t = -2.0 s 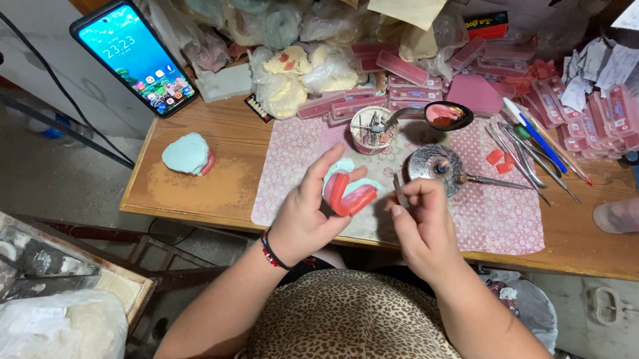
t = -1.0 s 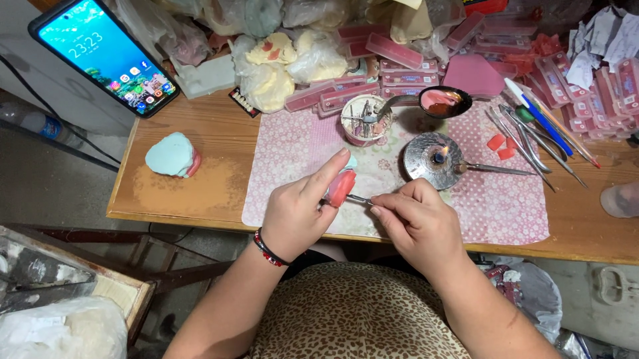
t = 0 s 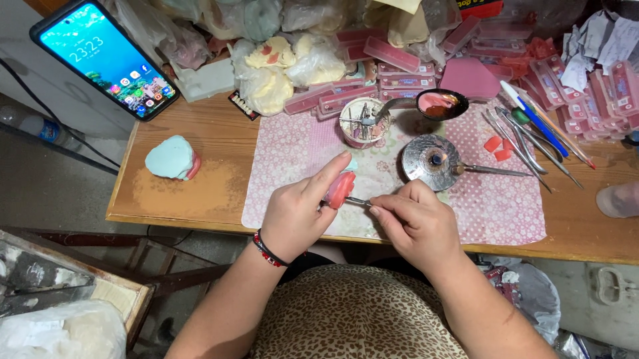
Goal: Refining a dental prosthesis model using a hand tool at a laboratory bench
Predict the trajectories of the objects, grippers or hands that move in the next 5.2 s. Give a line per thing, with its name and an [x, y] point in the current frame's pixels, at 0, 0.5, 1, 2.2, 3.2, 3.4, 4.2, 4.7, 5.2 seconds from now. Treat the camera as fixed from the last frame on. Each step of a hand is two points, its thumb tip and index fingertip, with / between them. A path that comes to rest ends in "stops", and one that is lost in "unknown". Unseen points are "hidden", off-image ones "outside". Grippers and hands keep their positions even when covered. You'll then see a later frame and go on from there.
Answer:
light blue dental cast with red wax rim: [339, 187] [339, 187] [339, 187] [324, 179] [315, 170] [314, 171] [318, 175] [323, 188] [313, 200]
metal wax carving knife: [365, 203] [367, 201] [368, 198] [429, 176] hidden hidden hidden [391, 210] [331, 186]
left hand: [329, 197]/[348, 155] [328, 198]/[346, 154] [328, 198]/[348, 155] [316, 204]/[315, 143] [331, 194]/[306, 134] [332, 194]/[307, 135] [331, 209]/[302, 134] [325, 213]/[318, 153] [308, 214]/[316, 163]
right hand: [374, 206]/[372, 203] [375, 202]/[372, 200] [377, 201]/[374, 198] [438, 180]/[438, 165] [528, 129]/[470, 79] [534, 122]/[464, 76] [500, 152]/[529, 153] [403, 223]/[382, 208] [325, 242]/[348, 194]

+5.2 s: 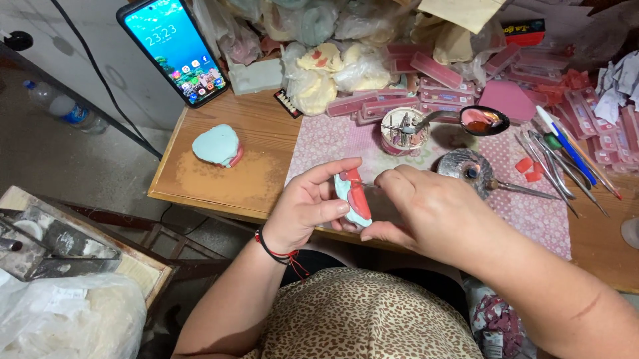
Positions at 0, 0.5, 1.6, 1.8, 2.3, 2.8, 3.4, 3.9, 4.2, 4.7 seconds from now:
light blue dental cast with red wax rim: [353, 196] [348, 199] [351, 200] [351, 200] [351, 200] [349, 199] [347, 196] [345, 192] [344, 189] [340, 179]
metal wax carving knife: [373, 185] [371, 189] [372, 190] [372, 190] [372, 193] [371, 197] [370, 201] [369, 206] [370, 208] [370, 200]
left hand: [349, 209]/[358, 162] [343, 207]/[353, 166] [348, 208]/[358, 169] [348, 207]/[358, 169] [348, 205]/[358, 170] [347, 204]/[356, 170] [345, 201]/[353, 167] [342, 197]/[349, 163] [340, 193]/[345, 159] [337, 182]/[333, 147]
right hand: [362, 237]/[389, 194] [355, 239]/[392, 198] [357, 242]/[397, 197] [356, 240]/[397, 198] [357, 240]/[397, 201] [354, 240]/[394, 206] [354, 234]/[392, 208] [353, 230]/[392, 214] [352, 225]/[392, 215] [360, 209]/[392, 215]

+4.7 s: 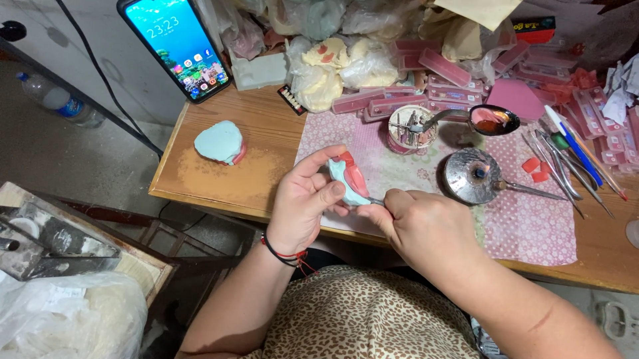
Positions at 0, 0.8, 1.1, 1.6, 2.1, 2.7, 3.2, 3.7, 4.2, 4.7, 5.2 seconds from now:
light blue dental cast with red wax rim: [348, 179] [356, 170] [357, 175] [379, 178] [393, 178] [405, 195] [408, 201] [401, 189] [399, 187] [405, 192] [394, 198]
metal wax carving knife: [378, 201] [410, 210] [583, 128] [522, 106] [587, 167] [455, 210] [452, 212] [449, 193] [445, 192] [428, 187] [443, 180]
left hand: [346, 183]/[341, 147] [363, 189]/[342, 147] [359, 193]/[343, 153] [381, 197]/[366, 152] [404, 209]/[383, 141] [421, 223]/[396, 162] [412, 232]/[404, 166] [406, 222]/[391, 152] [393, 219]/[390, 156] [391, 219]/[406, 166] [402, 232]/[395, 164]
right hand: [368, 211]/[400, 216] [399, 203]/[394, 199] [548, 126]/[551, 121] [515, 117]/[518, 110] [541, 150]/[551, 150] [440, 219]/[430, 197] [444, 222]/[432, 207] [433, 207]/[441, 180] [447, 196]/[430, 187] [412, 220]/[443, 206] [453, 197]/[446, 176]

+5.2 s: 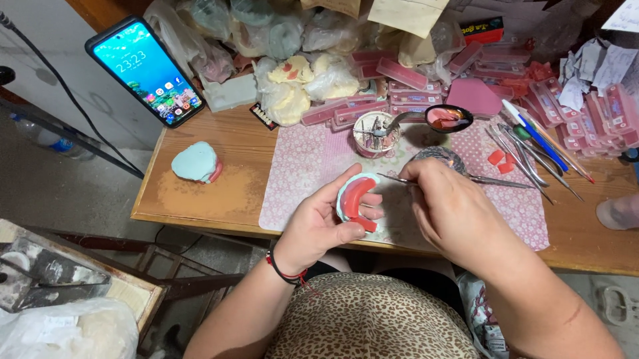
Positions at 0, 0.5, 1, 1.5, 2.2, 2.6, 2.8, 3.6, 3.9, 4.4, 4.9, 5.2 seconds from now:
light blue dental cast with red wax rim: [357, 201] [357, 200] [361, 202] [363, 206] [364, 211] [364, 207] [365, 207] [365, 211] [365, 213] [363, 210] [338, 189] [334, 185]
metal wax carving knife: [401, 181] [403, 194] [395, 211] [397, 208] [399, 198] [399, 206] [399, 206] [400, 202] [399, 200] [401, 199] [454, 173] [489, 133]
left hand: [366, 234]/[357, 170] [362, 235]/[354, 166] [358, 227]/[360, 173] [359, 232]/[362, 177] [363, 237]/[364, 180] [362, 234]/[362, 176] [364, 235]/[365, 177] [365, 242]/[363, 183] [362, 244]/[361, 185] [370, 246]/[368, 180] [350, 222]/[336, 159] [346, 216]/[329, 156]
right hand: [412, 196]/[403, 177] [420, 208]/[409, 195] [406, 214]/[402, 208] [406, 212]/[405, 208] [406, 202]/[405, 198] [408, 209]/[408, 206] [407, 211]/[406, 206] [407, 203]/[407, 200] [406, 201]/[406, 198] [406, 200]/[404, 197] [461, 181]/[460, 169] [500, 151]/[489, 122]

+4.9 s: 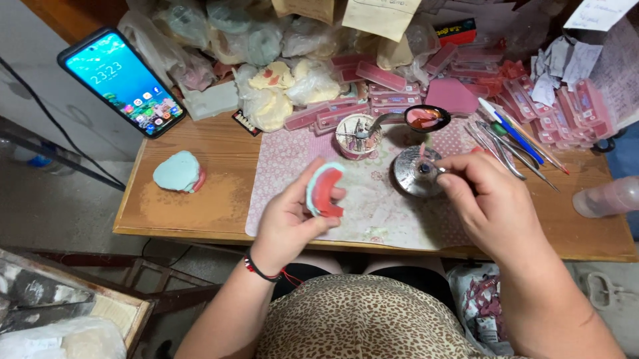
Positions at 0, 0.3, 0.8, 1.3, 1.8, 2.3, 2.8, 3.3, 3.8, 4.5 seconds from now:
light blue dental cast with red wax rim: [326, 190] [321, 187] [321, 188] [319, 180] [322, 181] [327, 183] [332, 197] [335, 200] stops
metal wax carving knife: [437, 170] [469, 130] [444, 177] [422, 218] [390, 227] [465, 105] [489, 114] [410, 192] [361, 200] [357, 209]
left hand: [339, 223]/[322, 161] [334, 217]/[315, 158] [334, 218]/[315, 160] [336, 213]/[310, 154] [336, 213]/[311, 154] [330, 211]/[314, 157] [322, 220]/[328, 168] [328, 227]/[328, 172] [345, 233]/[336, 183] [344, 232]/[337, 184]
right hand: [444, 177]/[443, 166] [480, 147]/[468, 119] [505, 137]/[454, 98] [419, 222]/[411, 210] [404, 222]/[404, 214] [454, 109]/[451, 105] [484, 124]/[484, 107] [422, 199]/[412, 195] [352, 230]/[383, 204] [347, 224]/[377, 210]

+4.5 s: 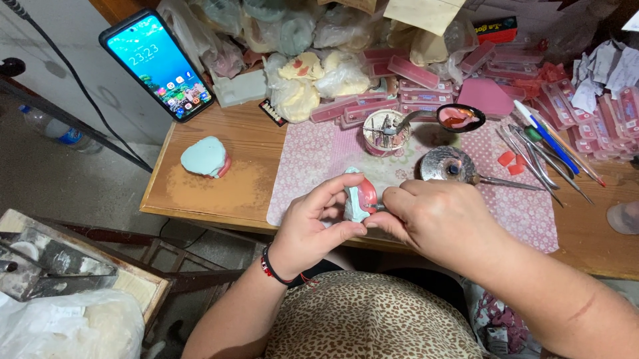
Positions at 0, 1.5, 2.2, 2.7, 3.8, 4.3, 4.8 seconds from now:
light blue dental cast with red wax rim: [359, 196] [362, 194] [355, 186] [368, 188] [346, 172] [336, 173] [335, 176]
metal wax carving knife: [379, 207] hidden hidden [408, 203] [391, 214] [366, 205] [366, 206]
left hand: [365, 230]/[361, 181] [368, 225]/[361, 178] [363, 218]/[341, 151] [384, 221]/[348, 156] [360, 198]/[326, 153] [350, 193]/[315, 159] [350, 195]/[314, 164]
right hand: [369, 222]/[400, 210] [383, 208]/[419, 216] [471, 111]/[521, 119] [421, 204]/[420, 193] [397, 232]/[397, 205] [386, 232]/[374, 209] [386, 233]/[375, 210]

